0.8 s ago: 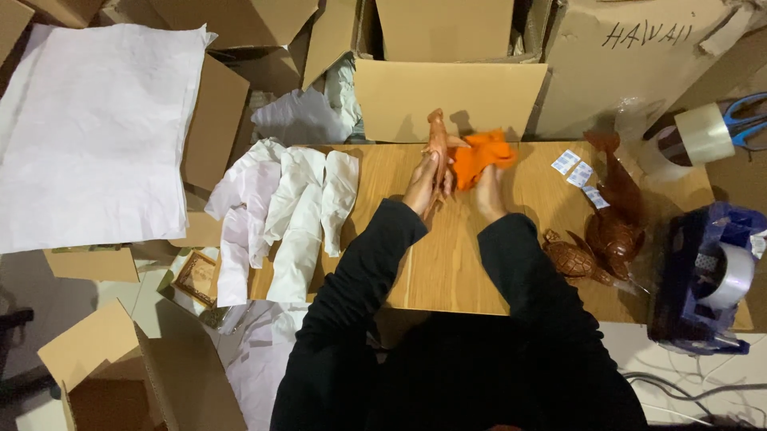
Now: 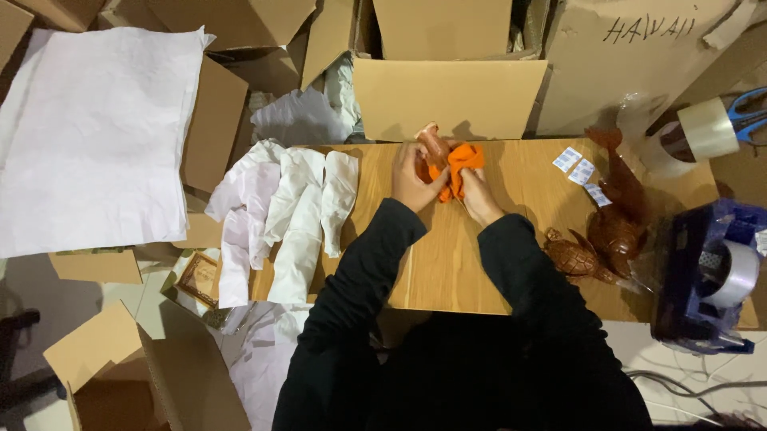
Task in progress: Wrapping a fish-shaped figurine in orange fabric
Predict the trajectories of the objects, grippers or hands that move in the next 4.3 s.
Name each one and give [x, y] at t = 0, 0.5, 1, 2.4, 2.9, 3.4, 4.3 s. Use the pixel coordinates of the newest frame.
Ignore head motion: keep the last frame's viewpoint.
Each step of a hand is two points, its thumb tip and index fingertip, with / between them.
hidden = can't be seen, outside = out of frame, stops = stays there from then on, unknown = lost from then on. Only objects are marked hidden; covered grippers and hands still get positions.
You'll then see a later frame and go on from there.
small wooden shark figurine: [435, 150] [429, 149] [428, 147] [426, 149] [421, 147] [399, 146] [389, 155]
orange cloth: [461, 164] [448, 180] [444, 178] [447, 177] [441, 179] [430, 191] [430, 189]
left hand: [447, 165]/[426, 155] [432, 149]/[435, 142] [430, 151]/[431, 150] [431, 146]/[433, 145] [420, 149]/[424, 155] [387, 136]/[399, 141] [373, 133]/[380, 127]
right hand: [459, 170]/[464, 166] [449, 171]/[448, 164] [435, 173]/[428, 153] [442, 168]/[440, 151] [441, 181]/[429, 167] [433, 183]/[429, 169] [422, 185]/[429, 191]

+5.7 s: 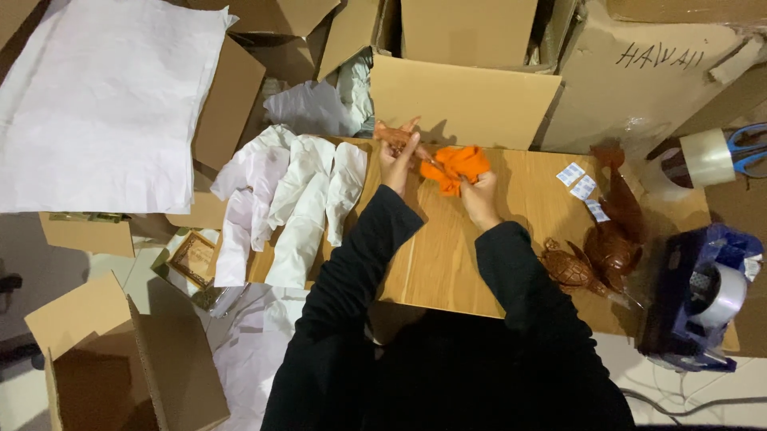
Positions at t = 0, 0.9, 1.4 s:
small wooden shark figurine: [404, 141] [389, 142] [434, 187]
orange cloth: [457, 166] [491, 165] [461, 167]
left hand: [417, 136]/[404, 133] [416, 134]/[405, 120] [444, 183]/[445, 176]
right hand: [459, 173]/[458, 160] [501, 156]/[508, 152] [452, 167]/[449, 173]

